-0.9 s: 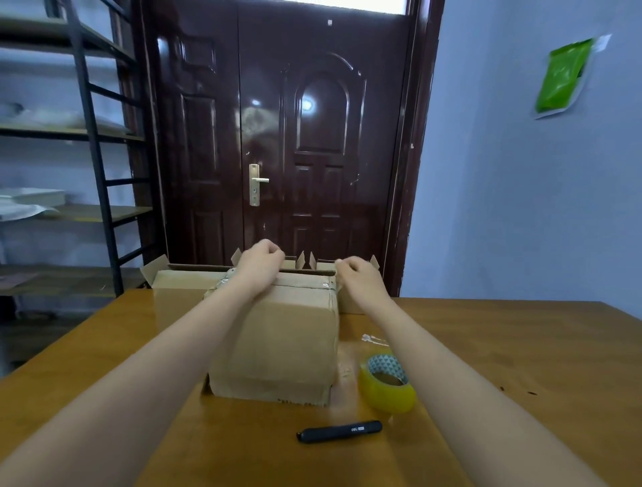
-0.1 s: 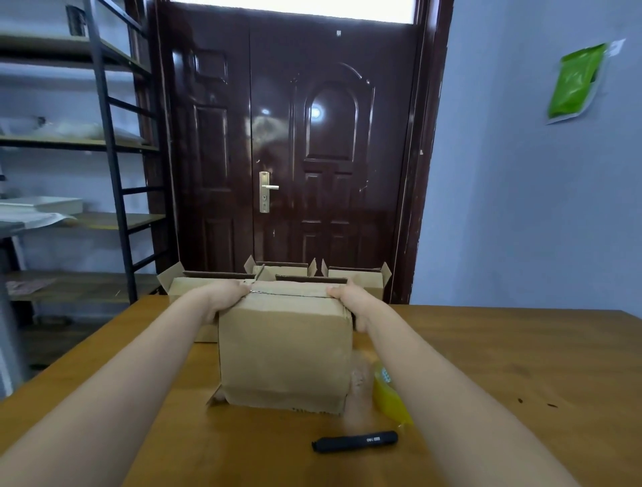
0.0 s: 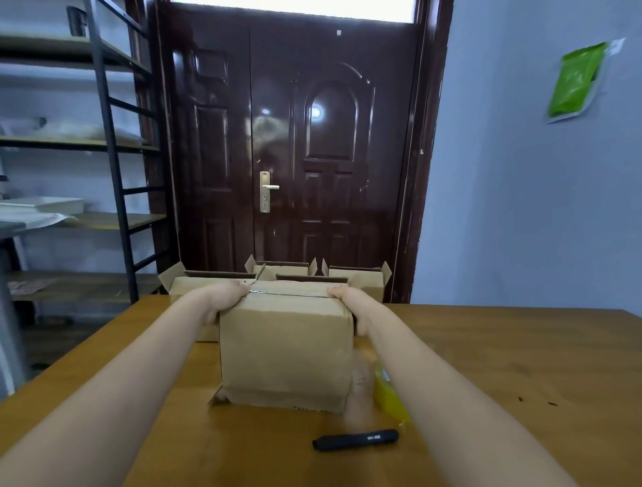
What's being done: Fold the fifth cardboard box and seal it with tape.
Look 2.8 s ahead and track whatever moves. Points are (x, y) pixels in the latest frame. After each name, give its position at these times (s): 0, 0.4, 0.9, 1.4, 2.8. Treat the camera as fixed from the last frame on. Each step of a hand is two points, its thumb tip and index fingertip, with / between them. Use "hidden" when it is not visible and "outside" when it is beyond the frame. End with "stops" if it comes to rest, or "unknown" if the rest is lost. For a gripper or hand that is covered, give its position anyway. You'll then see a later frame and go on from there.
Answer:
cardboard box with white shipping label: (286, 344) (310, 320) (350, 237) (413, 226) (416, 311)
left hand: (248, 286)/(252, 300) (254, 244)/(245, 258) (285, 196)/(293, 196) (361, 262)/(353, 217) (387, 324)/(368, 308)
right hand: (323, 292)/(325, 299) (356, 251)/(344, 267) (429, 189)/(389, 205) (453, 266)/(459, 235) (442, 335)/(466, 318)

